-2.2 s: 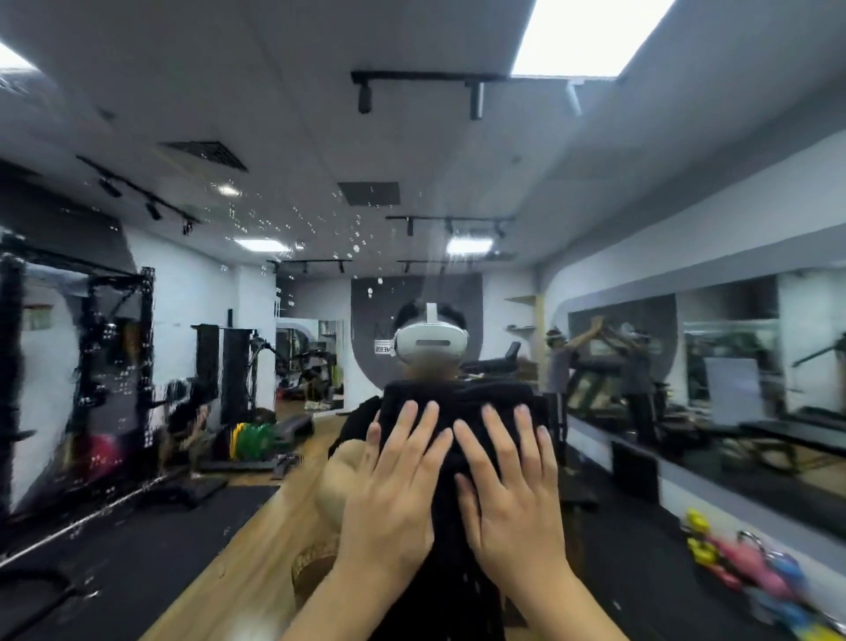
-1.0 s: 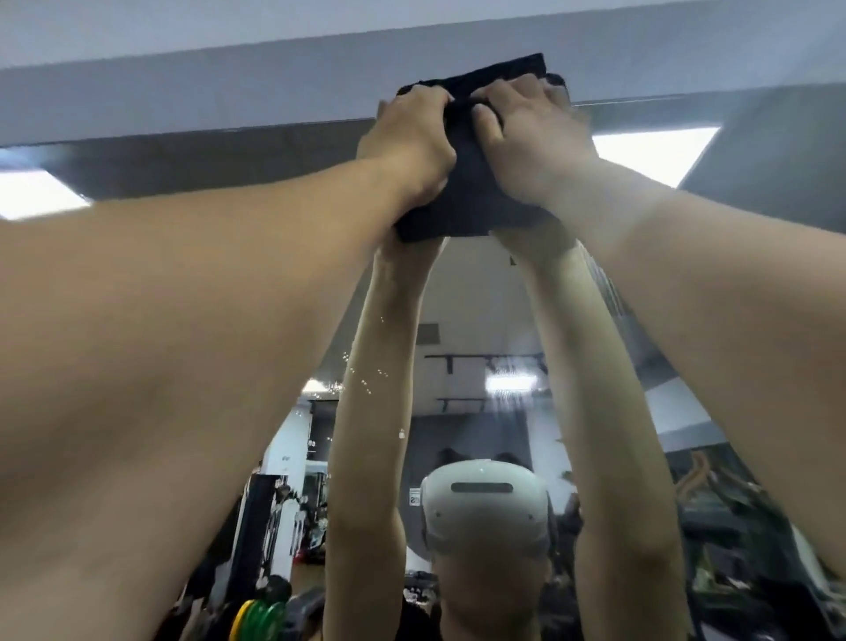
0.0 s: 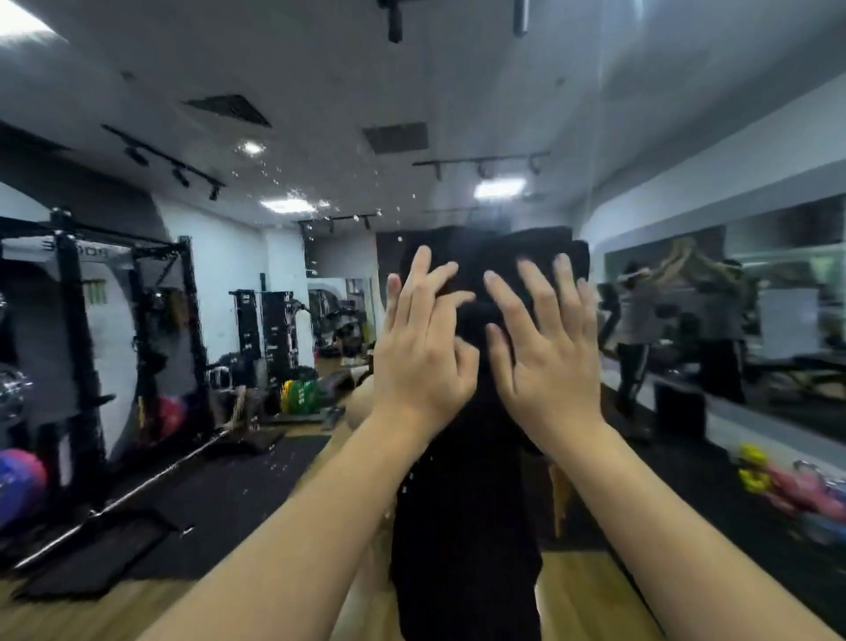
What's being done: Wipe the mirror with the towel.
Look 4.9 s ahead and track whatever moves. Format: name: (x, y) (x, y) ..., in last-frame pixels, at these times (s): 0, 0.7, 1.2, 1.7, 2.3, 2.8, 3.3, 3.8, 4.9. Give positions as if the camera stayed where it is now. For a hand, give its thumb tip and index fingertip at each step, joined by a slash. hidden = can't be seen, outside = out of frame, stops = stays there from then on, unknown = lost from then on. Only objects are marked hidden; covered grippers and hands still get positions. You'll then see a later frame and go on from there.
folded black towel: (484, 324) (437, 217) outside outside (327, 225) (292, 433) (238, 161) outside (177, 372)
left hand: (446, 337)/(461, 301) (392, 223)/(407, 183) outside outside (287, 264)/(299, 199) (250, 452)/(282, 406) (193, 167)/(209, 99) outside (136, 398)/(155, 346)
right hand: (496, 320)/(500, 272) (443, 205)/(440, 159) outside outside (329, 250)/(337, 196) (299, 452)/(303, 404) (227, 145)/(235, 102) outside (179, 385)/(186, 336)

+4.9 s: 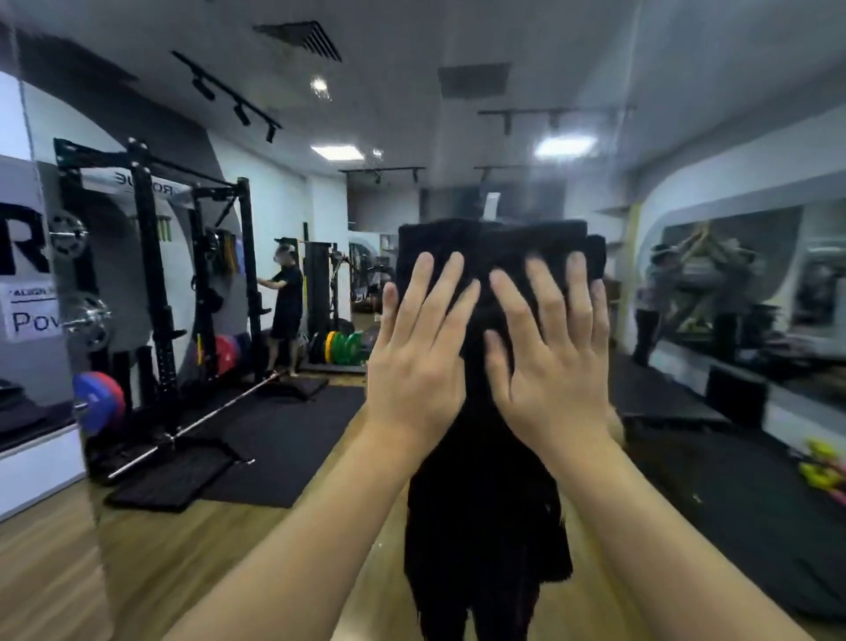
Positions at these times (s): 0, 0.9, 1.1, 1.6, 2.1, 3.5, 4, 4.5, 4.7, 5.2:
folded black towel: (490, 311) (418, 39) outside outside (341, 100) outside outside (119, 190) (153, 352) (249, 420)
left hand: (435, 336)/(462, 279) (361, 28)/outside outside outside (283, 125)/(303, 45) outside outside (72, 222)/(72, 153) (114, 380)/(116, 316) (230, 447)/(226, 392)
right hand: (496, 326)/(506, 270) (417, 11)/outside outside outside (335, 99)/(347, 36) outside outside (90, 193)/(96, 138) (153, 360)/(149, 307) (263, 435)/(259, 388)

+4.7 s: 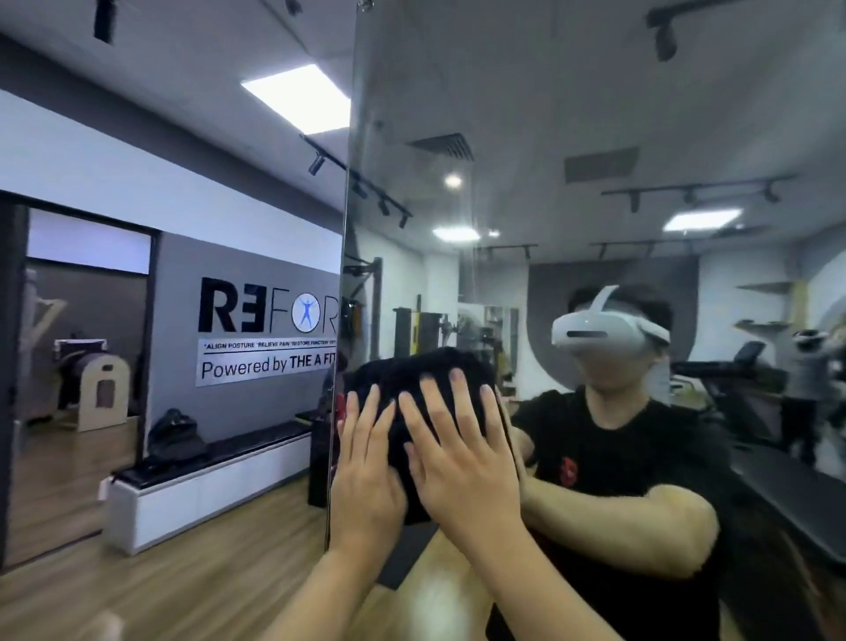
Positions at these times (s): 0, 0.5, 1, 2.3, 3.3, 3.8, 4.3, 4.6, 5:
folded black towel: (416, 432) (502, 518) (746, 592) outside hidden hidden hidden hidden hidden
left hand: (381, 455)/(389, 395) (482, 543)/(478, 482) (735, 628)/(735, 547) outside unknown
right hand: (418, 441)/(419, 391) (516, 537)/(516, 484) (783, 639)/(801, 578) outside unknown

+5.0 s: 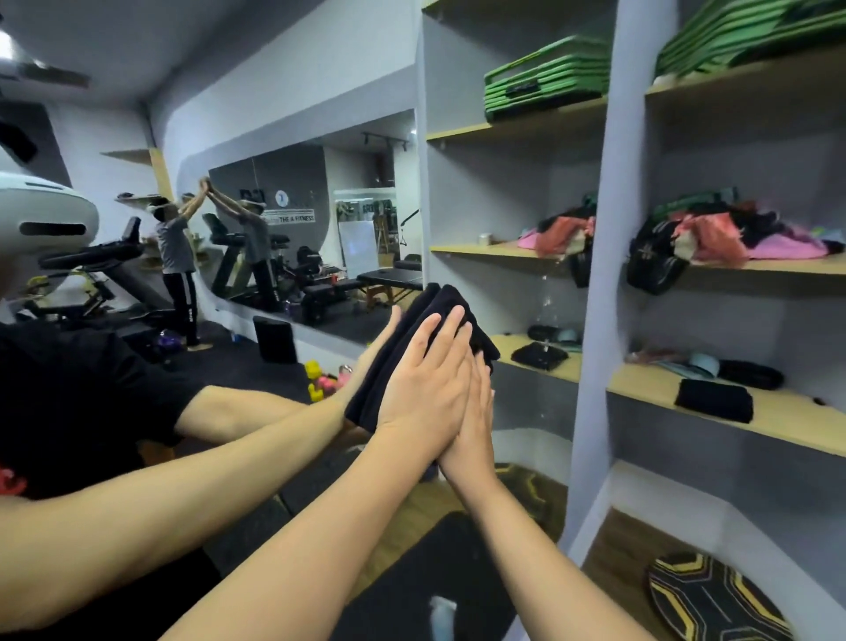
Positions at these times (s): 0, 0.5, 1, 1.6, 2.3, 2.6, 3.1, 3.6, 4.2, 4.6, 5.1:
folded black towel: (420, 367) (504, 303) (554, 255) (571, 244) (547, 191) (517, 176) (353, 167) (221, 279) (529, 212) (572, 242) (567, 323)
left hand: (470, 374)/(473, 319) (547, 305)/(547, 269) (593, 251)/(593, 223) (603, 239)/(596, 228) (572, 190)/(561, 168) (537, 172)/(525, 148) (335, 161)/(318, 105) (193, 315)/(169, 223) (544, 210)/(536, 179) (595, 243)/(585, 222) (587, 331)/(583, 312)
right hand: (430, 394)/(469, 349) (503, 320)/(541, 288) (556, 269)/(577, 246) (575, 255)/(590, 236) (557, 198)/(566, 175) (534, 181)/(535, 153) (352, 167)/(347, 111) (237, 283)/(218, 214) (541, 213)/(537, 184) (587, 244)/(583, 225) (571, 336)/(582, 318)

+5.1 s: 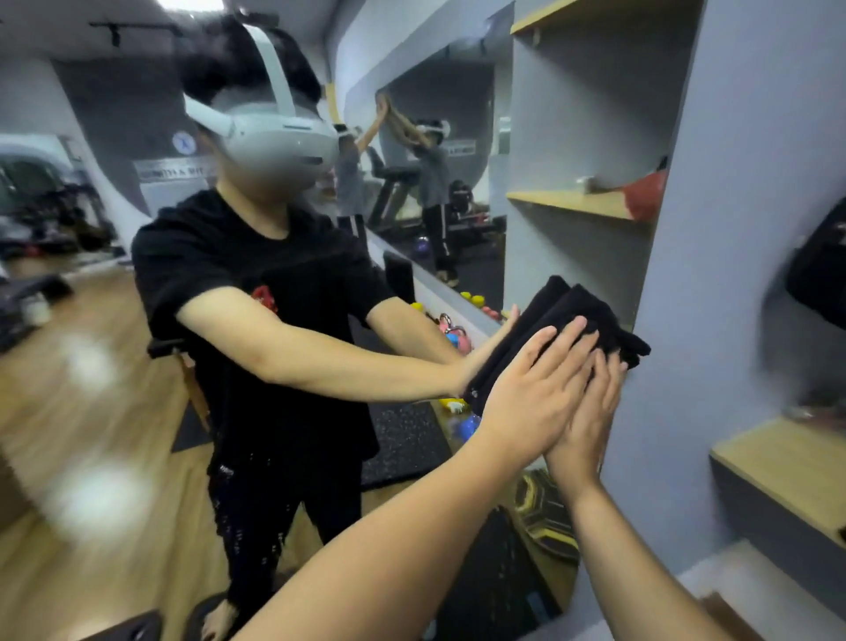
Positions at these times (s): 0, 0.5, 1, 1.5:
folded black towel: (553, 357) (470, 398) (272, 457) (27, 542)
left hand: (575, 382)/(585, 344) (465, 428)/(473, 388) (241, 500)/(235, 459) (6, 595)/outside
right hand: (558, 380)/(596, 352) (476, 423)/(501, 394) (265, 497)/(266, 448) (24, 571)/outside

